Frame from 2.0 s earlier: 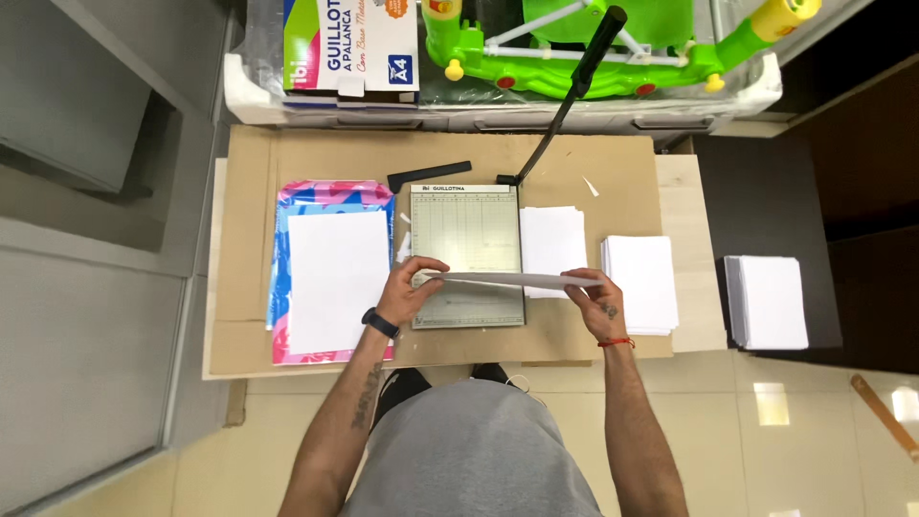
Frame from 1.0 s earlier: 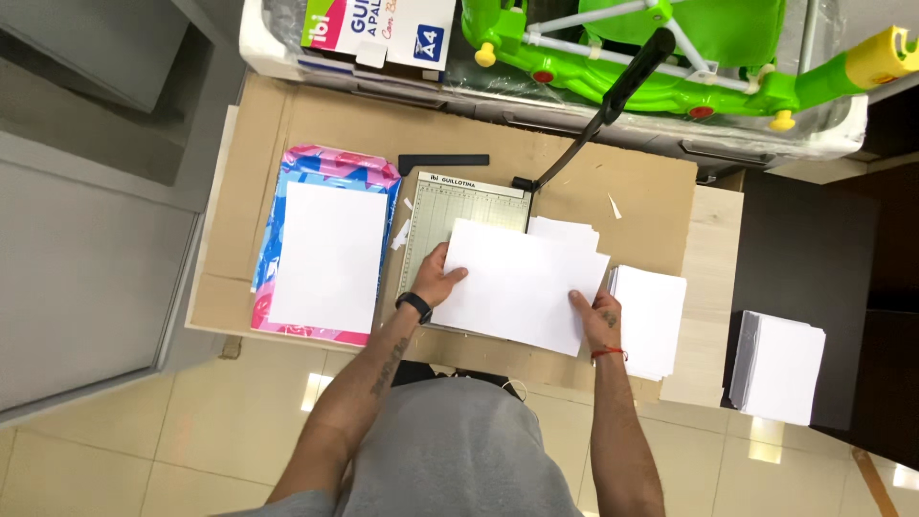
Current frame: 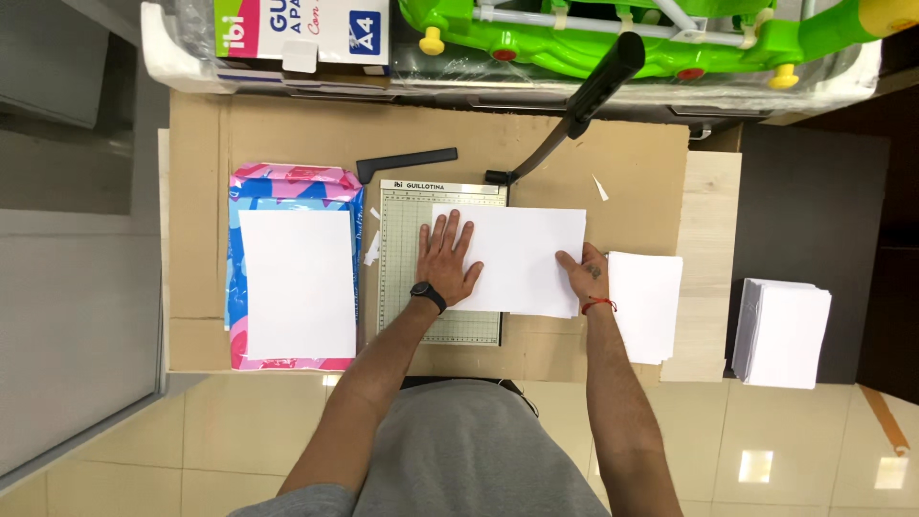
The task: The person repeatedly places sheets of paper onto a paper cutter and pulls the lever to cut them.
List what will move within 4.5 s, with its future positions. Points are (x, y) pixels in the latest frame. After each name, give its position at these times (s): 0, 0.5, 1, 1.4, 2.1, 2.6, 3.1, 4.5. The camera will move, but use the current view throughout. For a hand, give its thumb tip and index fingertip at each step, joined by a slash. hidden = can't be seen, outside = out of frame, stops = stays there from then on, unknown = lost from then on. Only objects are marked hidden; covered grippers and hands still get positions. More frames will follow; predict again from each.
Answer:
black paper cutter lever: (574, 118) (574, 118) (574, 118) (574, 118) (574, 118) (544, 233) (500, 281) (524, 269)
white paper sheets: (507, 260) (506, 260) (506, 260) (504, 259) (500, 250) (506, 249) (492, 251) (472, 245)
right hand: (552, 251)/(560, 246) (551, 252)/(563, 245) (555, 253)/(566, 245) (565, 263)/(578, 259) (562, 218)/(588, 176) (530, 232)/(544, 231) (487, 362)/(493, 359) (519, 322)/(531, 298)

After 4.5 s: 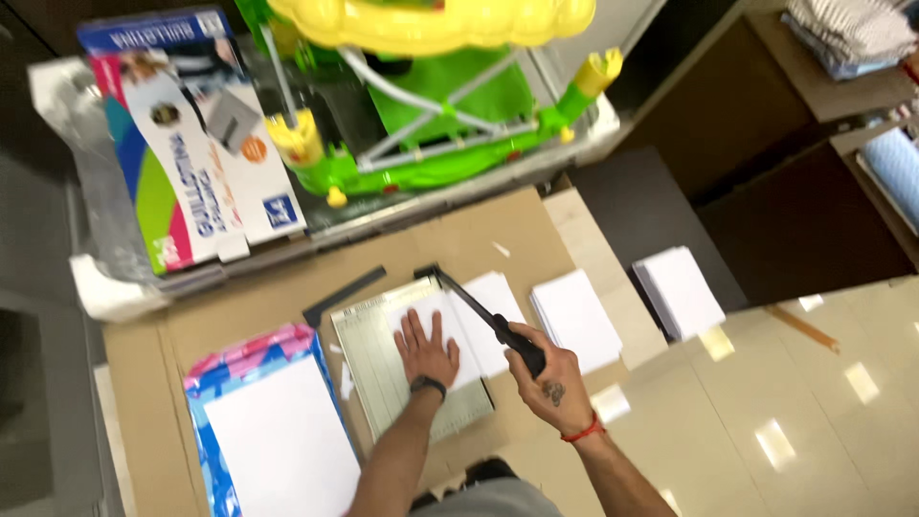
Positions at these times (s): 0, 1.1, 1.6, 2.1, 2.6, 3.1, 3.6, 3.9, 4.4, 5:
black paper cutter lever: (491, 319) (453, 210) stops
white paper sheets: (435, 342) (425, 347) (489, 328) stops
left hand: (454, 339)/(437, 306) (452, 336)/(432, 307) (505, 348)/(482, 324) (452, 445)/(454, 438) outside outside outside outside outside (299, 508)/(292, 512)
right hand: (510, 352)/(508, 332) (469, 339)/(469, 341) (520, 332)/(523, 334) (435, 405)/(443, 400) outside/(297, 501) outside/(299, 510) outside/(314, 504) outside/(308, 512) outside/(308, 516) outside/(300, 503)

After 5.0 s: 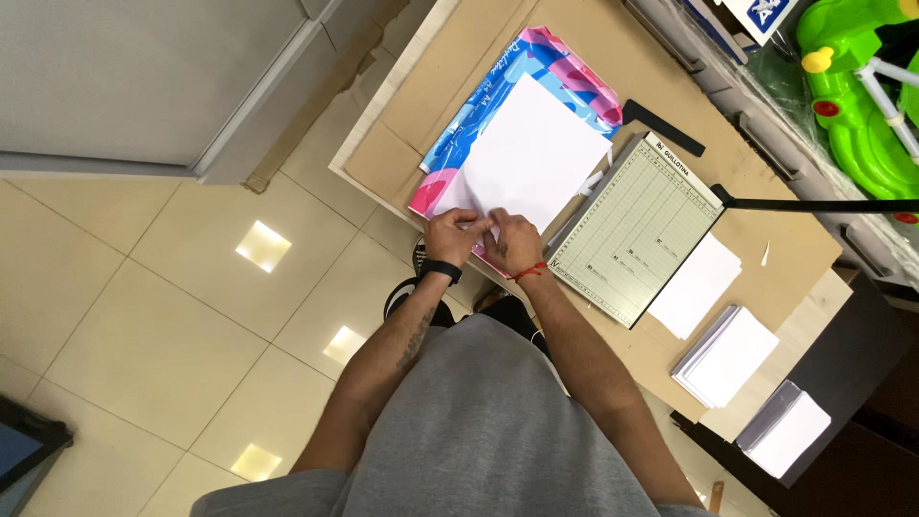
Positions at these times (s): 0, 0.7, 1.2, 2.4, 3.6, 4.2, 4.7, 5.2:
white paper sheets: (534, 155) (545, 153) (617, 262) (695, 299) (679, 283) (671, 275) (668, 275) (677, 275)
left hand: (496, 220)/(481, 215) (457, 238)/(435, 210) (565, 233)/(558, 161) (667, 277)/(673, 270) (672, 275)/(689, 234) (676, 273)/(689, 230) stops
right hand: (483, 234)/(489, 216) (492, 219)/(496, 212) (681, 312)/(682, 305) (734, 329)/(748, 318) (708, 308)/(708, 309) (688, 303)/(689, 307) (688, 302)/(689, 305) (706, 303)/(709, 304)

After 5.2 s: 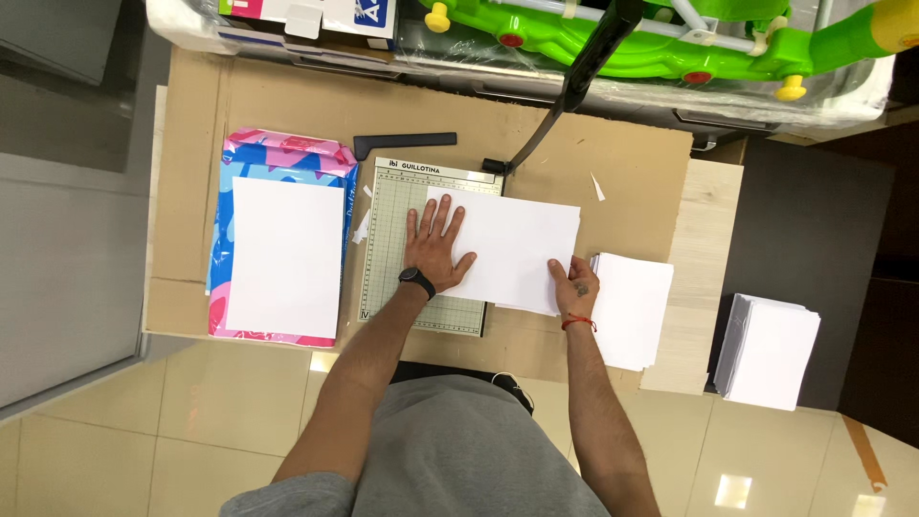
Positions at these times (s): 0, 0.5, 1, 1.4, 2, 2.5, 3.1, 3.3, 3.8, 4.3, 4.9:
black paper cutter lever: (572, 95) (572, 95) (572, 95) (527, 215) (498, 270) (492, 270) (510, 217) (529, 147) (551, 100) stops
white paper sheets: (498, 250) (496, 245) (499, 247) (492, 246) (490, 246) (483, 247) (454, 239) (452, 237) (455, 242) (483, 266) (522, 253)
left hand: (476, 253)/(463, 208) (475, 251)/(465, 207) (482, 252)/(473, 205) (475, 250)/(467, 204) (474, 253)/(465, 209) (473, 254)/(464, 209) (470, 247)/(461, 202) (470, 248)/(460, 203) (475, 252)/(466, 206) (507, 270)/(494, 226) (458, 328)/(443, 289)
right hand: (550, 259)/(561, 256) (569, 264)/(583, 255) (644, 63)/(647, 28) (527, 230)/(539, 239) (480, 348)/(475, 368) (470, 354)/(469, 375) (520, 251)/(545, 231) (544, 138)/(563, 140) (545, 161)/(549, 163) (507, 275)/(510, 272) (555, 283)/(564, 291)

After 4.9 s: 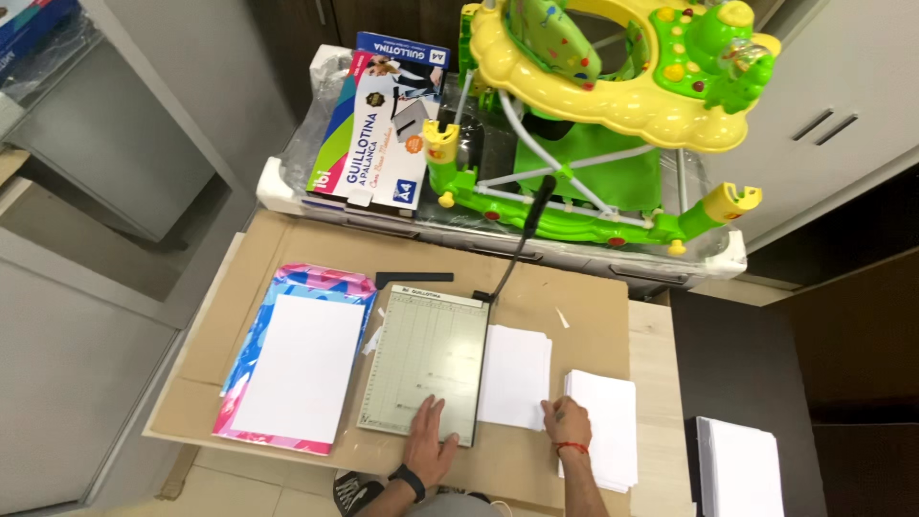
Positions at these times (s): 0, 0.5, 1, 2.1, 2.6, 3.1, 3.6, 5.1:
white paper sheets: (299, 368) (299, 368) (299, 368) (310, 406) (440, 388) (463, 366) (474, 376) (478, 364)
left hand: (459, 427)/(447, 392) (348, 460)/(355, 455) (242, 483)/(251, 479) (255, 398)/(217, 345) (368, 372)/(371, 368) (393, 360)/(397, 354) (435, 354)/(435, 318) (456, 354)/(452, 321)
right hand: (543, 400)/(552, 410) (365, 418)/(368, 414) (296, 437)/(297, 395) (349, 421)/(333, 416) (492, 409)/(496, 395) (508, 378)/(511, 366) (518, 384)/(522, 387) (524, 367)/(528, 368)

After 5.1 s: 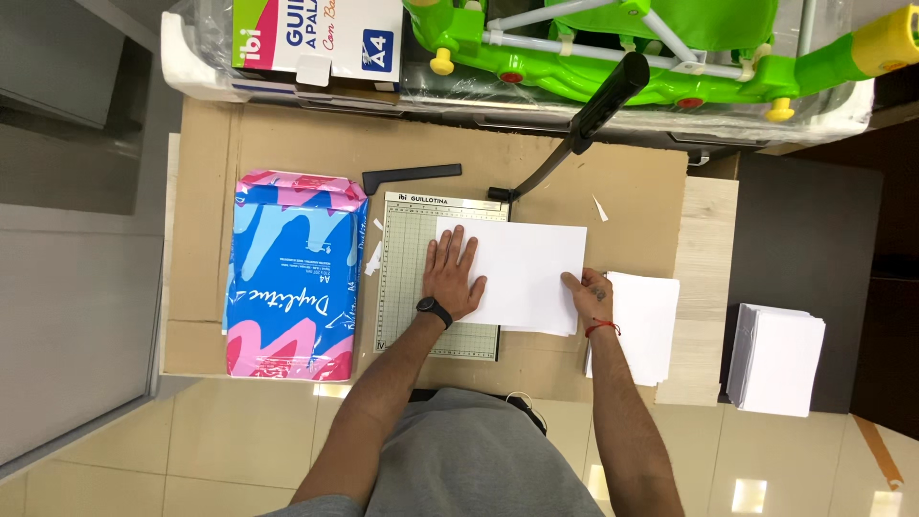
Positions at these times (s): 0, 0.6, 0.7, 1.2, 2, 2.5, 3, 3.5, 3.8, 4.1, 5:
black paper cutter lever: (579, 136) (579, 136) (579, 136) (579, 136) (558, 245) (514, 286) (513, 280) (512, 285) (513, 289) (539, 287) (592, 132)
white paper sheets: (508, 274) (508, 271) (509, 270) (510, 273) (510, 271) (508, 264) (506, 268) (473, 263) (476, 262) (475, 258) (490, 288)
left hand: (485, 278)/(477, 238) (489, 274)/(479, 233) (490, 272)/(480, 232) (497, 275)/(485, 235) (497, 271)/(502, 235) (497, 270)/(503, 235) (496, 275)/(505, 242) (496, 274)/(504, 241) (496, 270)/(506, 235) (498, 270)/(504, 232) (516, 289)/(507, 244)
right hand: (562, 275)/(566, 274) (563, 274)/(571, 276) (564, 274)/(572, 276) (581, 273)/(592, 270) (563, 233)/(583, 249) (507, 376)/(509, 390) (512, 363)/(499, 379) (510, 357)/(499, 376) (488, 379)/(500, 370) (530, 346)/(556, 307) (607, 143)/(595, 153)

